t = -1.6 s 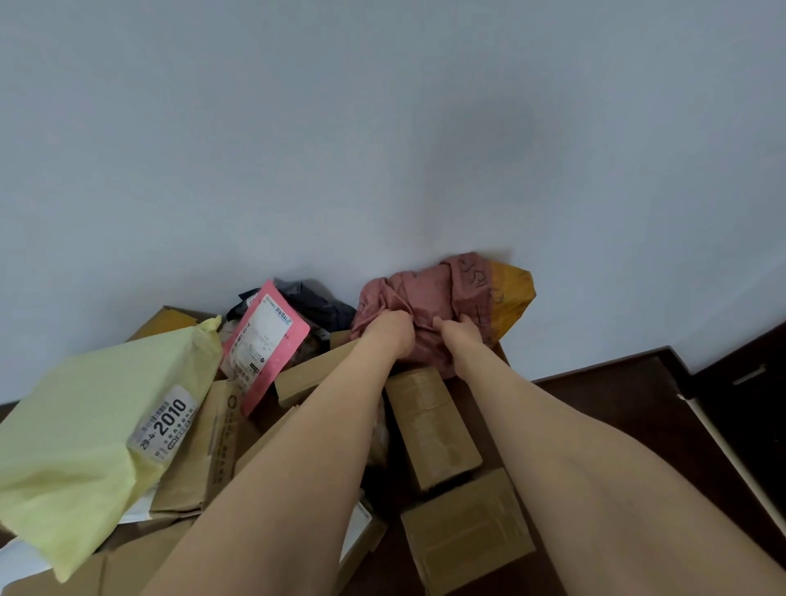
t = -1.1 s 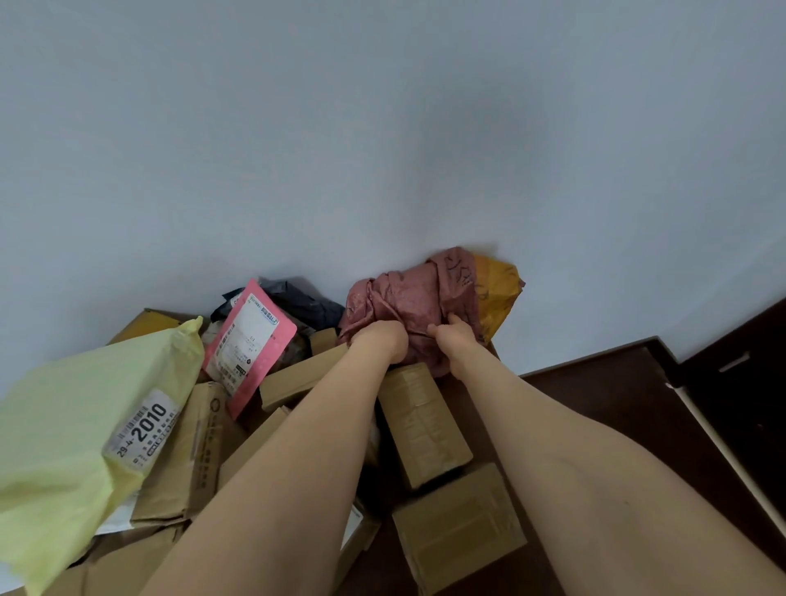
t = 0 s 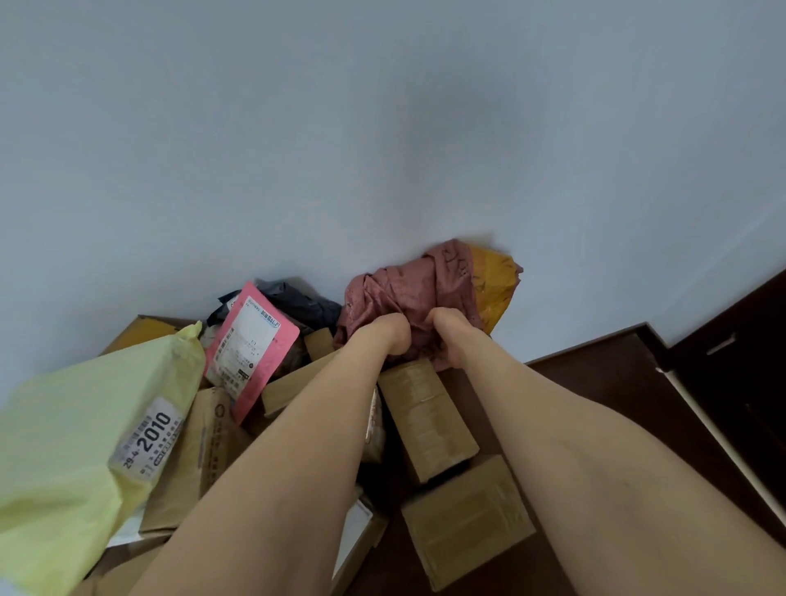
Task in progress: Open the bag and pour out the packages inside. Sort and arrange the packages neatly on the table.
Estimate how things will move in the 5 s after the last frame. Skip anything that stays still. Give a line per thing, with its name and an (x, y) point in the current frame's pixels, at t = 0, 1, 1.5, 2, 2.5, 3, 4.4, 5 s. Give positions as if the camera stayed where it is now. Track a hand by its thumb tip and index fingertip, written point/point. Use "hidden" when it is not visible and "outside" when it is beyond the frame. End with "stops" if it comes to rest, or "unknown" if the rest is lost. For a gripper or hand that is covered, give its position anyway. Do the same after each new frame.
dusty pink plastic mailer bag: (413, 297) (434, 302) stops
pale yellow plastic mailer: (86, 449) (86, 449) (86, 449) (86, 449) (86, 449) (62, 446) outside outside
left hand: (404, 336)/(400, 329) (322, 353)/(325, 342) (194, 541)/(214, 485) outside outside outside outside outside
right hand: (427, 323)/(421, 328) (422, 364)/(423, 365) (354, 486)/(347, 530) (90, 551)/(113, 505) outside (87, 453)/(115, 442) outside outside/(1, 333)

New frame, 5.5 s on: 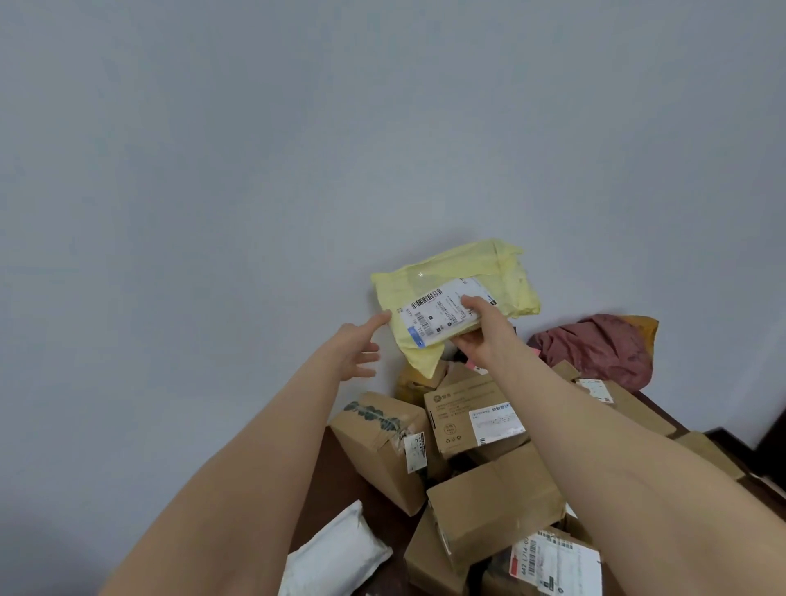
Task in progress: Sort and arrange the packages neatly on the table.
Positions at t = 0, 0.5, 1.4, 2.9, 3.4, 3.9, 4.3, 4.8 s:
pale yellow plastic mailer: (452, 297) (427, 334) (318, 396) (249, 467) stops
cardboard box with green patterned tape: (381, 447) (381, 447) (381, 447) (381, 447) (381, 447) (387, 454) (387, 459) (348, 402)
left hand: (392, 312)/(372, 334) (371, 295)/(372, 308) (291, 384)/(297, 389) (236, 465)/(243, 459) unknown
right hand: (453, 305)/(454, 307) (490, 296)/(521, 311) (350, 382)/(350, 382) (285, 453)/(283, 451) (328, 393)/(319, 393) (361, 426)/(383, 387) (347, 452)/(375, 401) (340, 382)/(365, 381)

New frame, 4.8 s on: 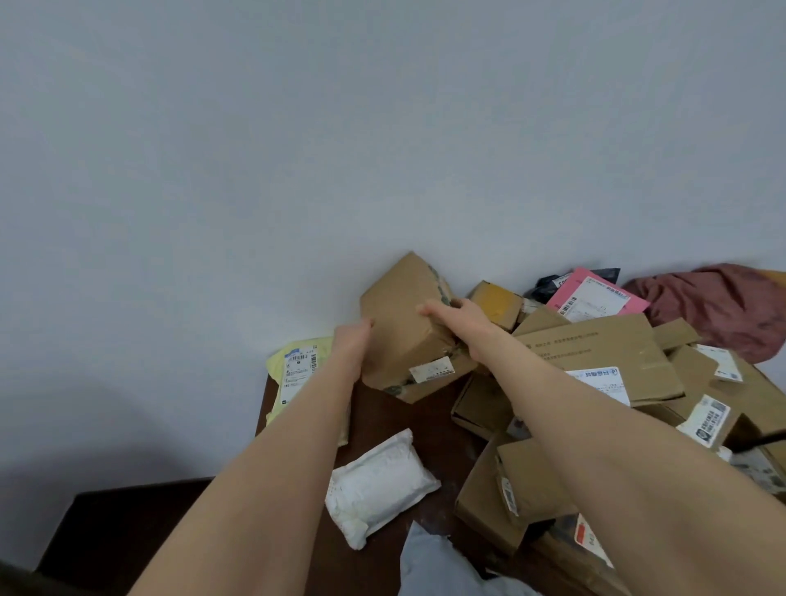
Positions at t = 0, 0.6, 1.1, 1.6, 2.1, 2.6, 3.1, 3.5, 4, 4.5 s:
cardboard box with green patterned tape: (411, 327) (411, 278) (427, 274) (449, 286) (456, 279) (424, 284) (367, 350) (329, 366) (314, 396) (380, 406)
left hand: (376, 320)/(362, 330) (364, 235)/(384, 261) (381, 238)/(397, 250) (402, 259)/(408, 260) (417, 274)/(429, 255) (406, 276)/(400, 288) (350, 329)/(349, 351) (313, 344)/(312, 365) (295, 381)/(296, 393) (356, 389)/(354, 397)
right hand: (411, 308)/(437, 310) (481, 312)/(468, 255) (488, 275)/(480, 256) (498, 253)/(497, 268) (486, 263)/(501, 254) (452, 277)/(467, 252) (388, 341)/(398, 344) (351, 357)/(360, 357) (335, 389)/(349, 386) (389, 378)/(395, 393)

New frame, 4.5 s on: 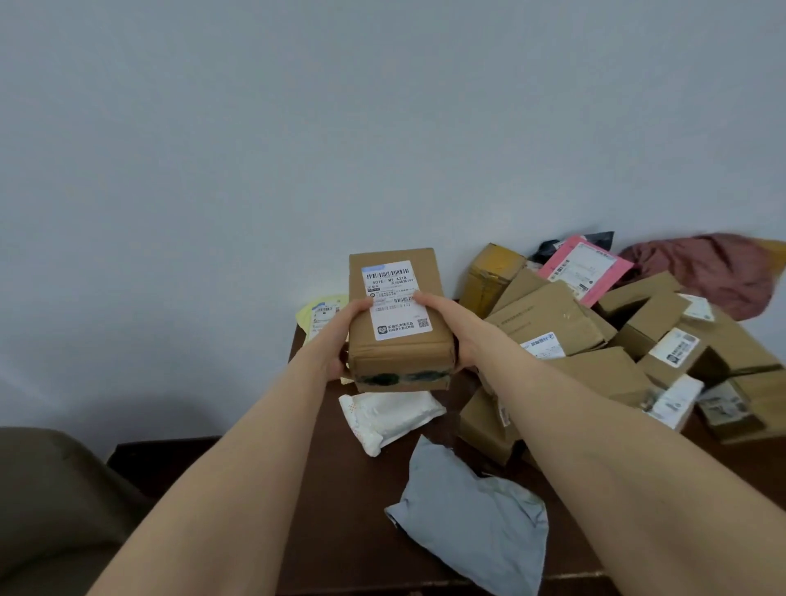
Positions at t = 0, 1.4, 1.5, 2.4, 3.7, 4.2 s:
cardboard box with green patterned tape: (399, 318) (326, 391) (318, 404) (308, 418) (308, 380) (308, 380)
flat printed cardboard box: (547, 327) (547, 327) (547, 327) (547, 327) (547, 327) (533, 337)
left hand: (381, 299)/(378, 317) (304, 356)/(307, 377) (295, 372)/(299, 388) (294, 391)/(297, 401) (432, 320)/(430, 321) (509, 321)/(496, 313)
right hand: (408, 295)/(412, 316) (349, 370)/(361, 376) (345, 384)/(357, 388) (336, 410)/(353, 402) (458, 327)/(460, 320) (578, 302)/(575, 302)

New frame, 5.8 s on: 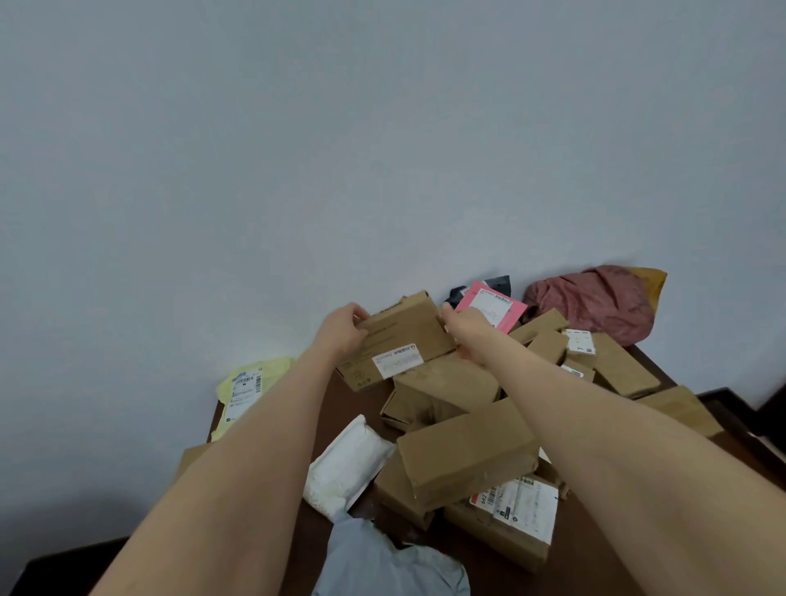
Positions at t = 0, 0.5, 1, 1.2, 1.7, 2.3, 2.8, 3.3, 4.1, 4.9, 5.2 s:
flat printed cardboard box: (393, 342) (397, 296) (421, 284) (419, 291) (423, 316) (449, 284) (442, 305) (485, 297) (491, 318) stops
long cardboard box with split label: (468, 452) (468, 452) (468, 452) (468, 452) (468, 452) (468, 452) (468, 452) (468, 452) (468, 452) (456, 445) (431, 363)
left hand: (359, 328)/(365, 318) (356, 297)/(368, 275) (399, 296)/(385, 293) (399, 299)/(388, 289) (397, 292)/(406, 280) (391, 288)/(373, 306) (394, 320)/(398, 316) (453, 334)/(452, 331) (423, 364)/(412, 363) (366, 374)/(361, 393) (369, 334)/(351, 339)
right hand: (445, 306)/(443, 328) (434, 316)/(437, 310) (444, 330)/(439, 311) (446, 337)/(448, 326) (451, 300)/(454, 310) (475, 287)/(477, 290) (484, 310)/(488, 308) (484, 315)/(491, 312) (448, 351)/(457, 336) (430, 452)/(437, 405) (414, 348)/(445, 334)

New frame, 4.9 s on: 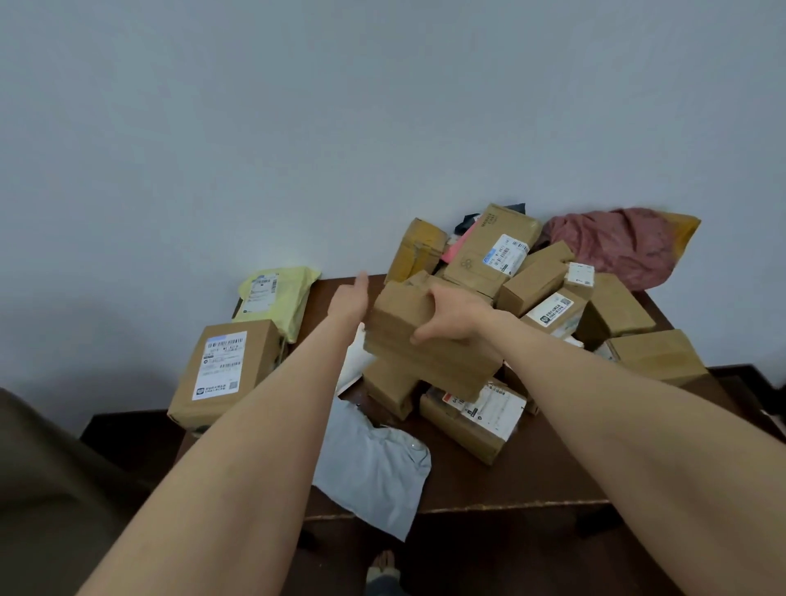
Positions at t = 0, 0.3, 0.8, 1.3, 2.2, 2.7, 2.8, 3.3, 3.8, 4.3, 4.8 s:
long cardboard box with split label: (432, 340) (419, 265) (384, 217) (375, 206) (327, 245) (324, 283) (321, 286) stops
left hand: (359, 270)/(357, 291) (365, 231)/(352, 238) (405, 210)/(381, 200) (357, 203)/(365, 199) (328, 236)/(311, 249) (308, 284)/(308, 290) (303, 285)/(306, 290) (306, 296)/(307, 295) (301, 296)/(304, 299) (344, 265)/(339, 261) (407, 238)/(405, 238)
right hand: (407, 342)/(423, 308) (403, 247)/(439, 242) (418, 168)/(393, 201) (383, 210)/(392, 220) (353, 228)/(378, 219) (330, 290)/(333, 287) (328, 291)/(332, 292) (323, 296)/(334, 294) (320, 288)/(329, 294) (370, 249)/(373, 245) (403, 232)/(423, 236)

